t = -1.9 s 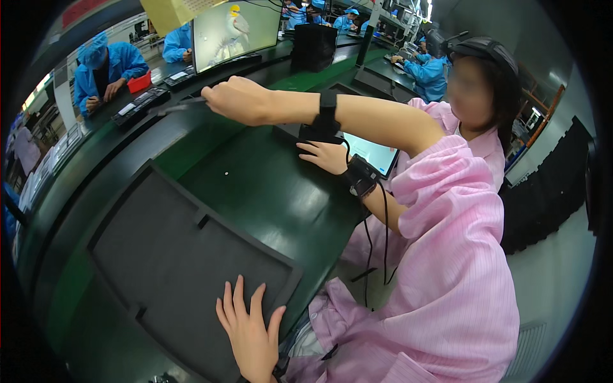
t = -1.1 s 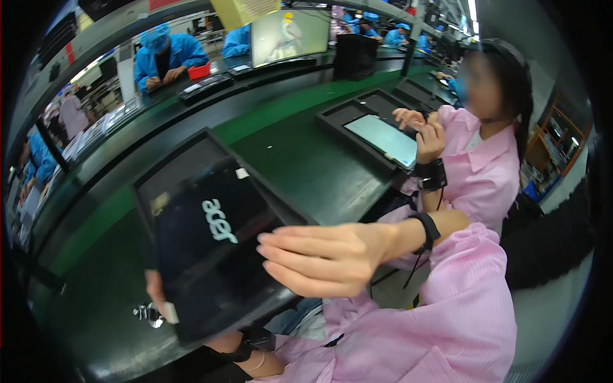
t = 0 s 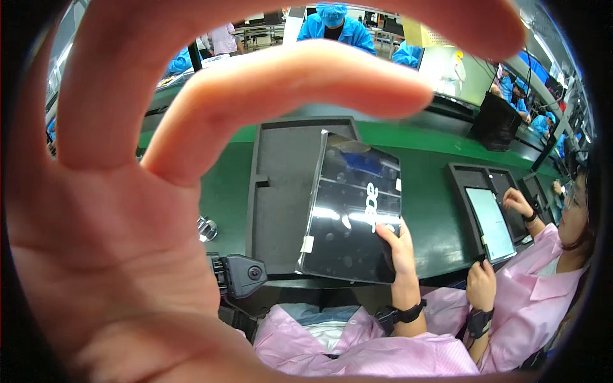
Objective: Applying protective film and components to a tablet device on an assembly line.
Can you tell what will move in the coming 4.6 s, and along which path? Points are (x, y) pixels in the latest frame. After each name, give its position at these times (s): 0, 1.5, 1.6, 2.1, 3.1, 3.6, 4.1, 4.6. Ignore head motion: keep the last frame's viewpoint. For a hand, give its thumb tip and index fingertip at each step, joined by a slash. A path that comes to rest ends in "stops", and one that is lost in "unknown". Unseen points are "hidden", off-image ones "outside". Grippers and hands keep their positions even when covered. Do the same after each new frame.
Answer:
black Acer tablet: (352, 209) (369, 201) (368, 201) (345, 126) (352, 216) (359, 166) (348, 152) (350, 205)
left hand: (238, 366)/(24, 135) (282, 290)/(122, 140) (279, 289)/(121, 139) (228, 261)/(76, 110) (119, 379)/(167, 219) (494, 102)/(525, 138) (519, 199)/(540, 204) (518, 287)/(541, 280)
right hand: (378, 225)/(380, 210) (391, 254)/(409, 217) (389, 254)/(408, 217) (368, 232)/(380, 199) (375, 244)/(385, 215) (370, 241)/(381, 210) (380, 257)/(385, 223) (363, 244)/(389, 209)

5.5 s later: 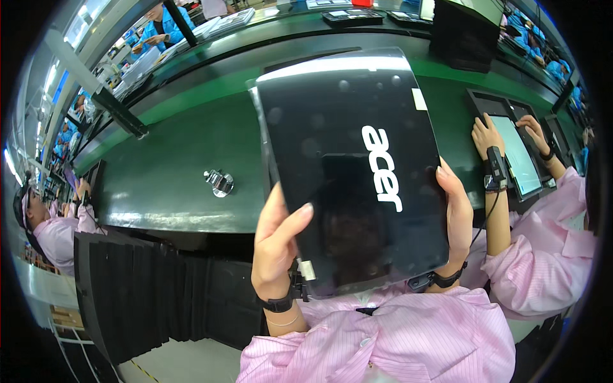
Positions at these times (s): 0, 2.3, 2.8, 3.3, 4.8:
black Acer tablet: (352, 172) (374, 196) (306, 149) (360, 197) (374, 182)
left hand: (308, 209)/(303, 164) (296, 212)/(304, 191) (298, 216)/(271, 185) (286, 215)/(278, 131) (364, 268)/(332, 198)
right hand: (441, 170)/(416, 147) (465, 123)/(425, 115) (443, 210)/(401, 173) (451, 130)/(430, 123) (408, 138)/(399, 137)

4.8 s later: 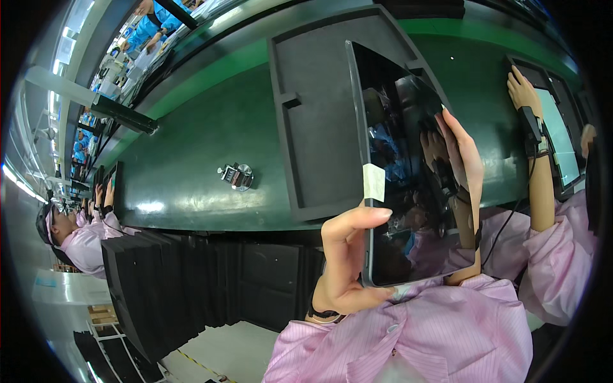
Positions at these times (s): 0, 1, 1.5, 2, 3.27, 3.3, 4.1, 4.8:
black Acer tablet: (414, 172) (405, 175) (402, 184) (404, 203) (402, 201) (403, 201) (404, 201) (394, 202)
left hand: (400, 294)/(366, 212) (331, 265)/(365, 228) (322, 281)/(356, 245) (316, 294)/(353, 258) (318, 294)/(349, 257) (318, 293)/(349, 257) (318, 294)/(350, 250) (296, 279)/(326, 253)
right hand: (448, 112)/(437, 110) (451, 114)/(439, 104) (449, 116)/(435, 110) (452, 143)/(440, 134) (453, 138)/(439, 134) (454, 137)/(440, 133) (451, 138)/(437, 134) (442, 137)/(426, 137)

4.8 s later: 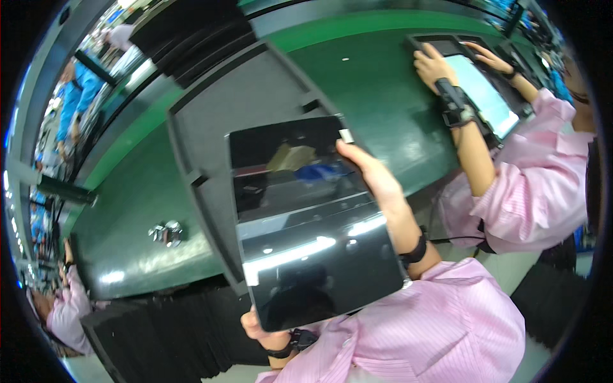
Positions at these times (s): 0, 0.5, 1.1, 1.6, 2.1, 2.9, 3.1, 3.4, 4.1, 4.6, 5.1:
black Acer tablet: (308, 222) (311, 220) (375, 131) (413, 123) (448, 127) (411, 131) (411, 131) (408, 130) (414, 128) stops
left hand: (243, 315)/(261, 285) (232, 307)/(252, 274) (378, 225)/(420, 185) (496, 100)/(461, 21) (494, 106)/(489, 91) (488, 104)/(483, 81) (488, 105)/(486, 81) (487, 104)/(483, 77) (486, 106)/(484, 79) (488, 107)/(486, 83) (488, 102)/(480, 93)
right hand: (344, 143)/(328, 148) (338, 138)/(326, 141) (378, 88)/(368, 83) (379, 102)/(369, 87) unknown

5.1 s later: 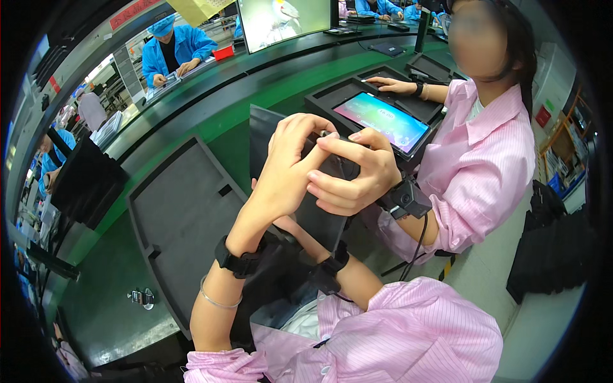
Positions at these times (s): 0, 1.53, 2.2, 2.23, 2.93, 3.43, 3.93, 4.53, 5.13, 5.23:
black Acer tablet: (299, 182) (246, 231) (245, 232) (245, 228) (257, 220) (253, 220) (258, 225) (242, 272) (218, 295) (214, 302)
left hand: (332, 141)/(330, 135) (229, 334)/(209, 279) (240, 311)/(213, 288) (239, 310)/(213, 288) (257, 301)/(226, 272) (246, 301)/(223, 271) (237, 342)/(205, 292) (222, 318)/(200, 272) (118, 276)/(141, 278) (117, 284)/(143, 285)
right hand: (299, 183)/(290, 186) (277, 162)/(269, 160) (275, 170)/(270, 168) (274, 172)/(271, 170) (291, 173)/(285, 172) (285, 176)/(280, 171) (306, 153)/(301, 144) (273, 190)/(266, 181) (257, 225)/(253, 192) (252, 229)/(249, 199)

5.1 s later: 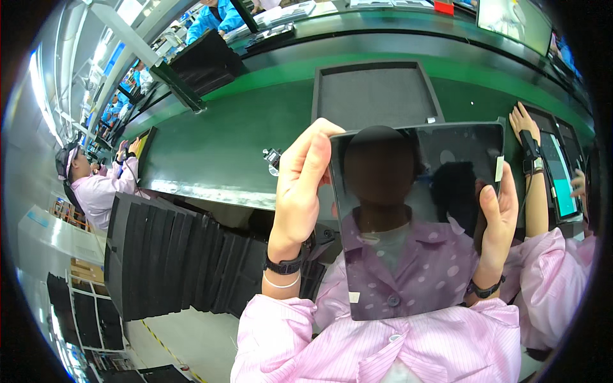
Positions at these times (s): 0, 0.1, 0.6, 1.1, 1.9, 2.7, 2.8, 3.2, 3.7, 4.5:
black Acer tablet: (417, 220) (409, 224) (422, 223) (532, 264) (479, 246) (523, 235) (508, 232) (480, 236) (441, 240) (430, 246)
clear protective film with white labels: hidden hidden hidden (496, 263) (457, 224) (453, 213) (469, 211) (442, 223) (396, 231) (385, 237)
left hand: (319, 130)/(342, 149) (315, 137)/(342, 158) (340, 269)/(360, 242) (466, 224)/(462, 242) (378, 233)/(375, 255) (392, 213)/(383, 218) (389, 205)/(383, 190) (395, 229)/(392, 226) (337, 268)/(332, 263) (328, 273)/(325, 268)
right hand: (484, 186)/(487, 155) (480, 186)/(483, 159) (476, 171)/(465, 163) (513, 153)/(504, 209) (524, 108)/(516, 100) (510, 133)/(512, 181) (504, 132)/(508, 182) (480, 127)/(469, 147) (505, 218)/(468, 197) (491, 203)/(458, 203)

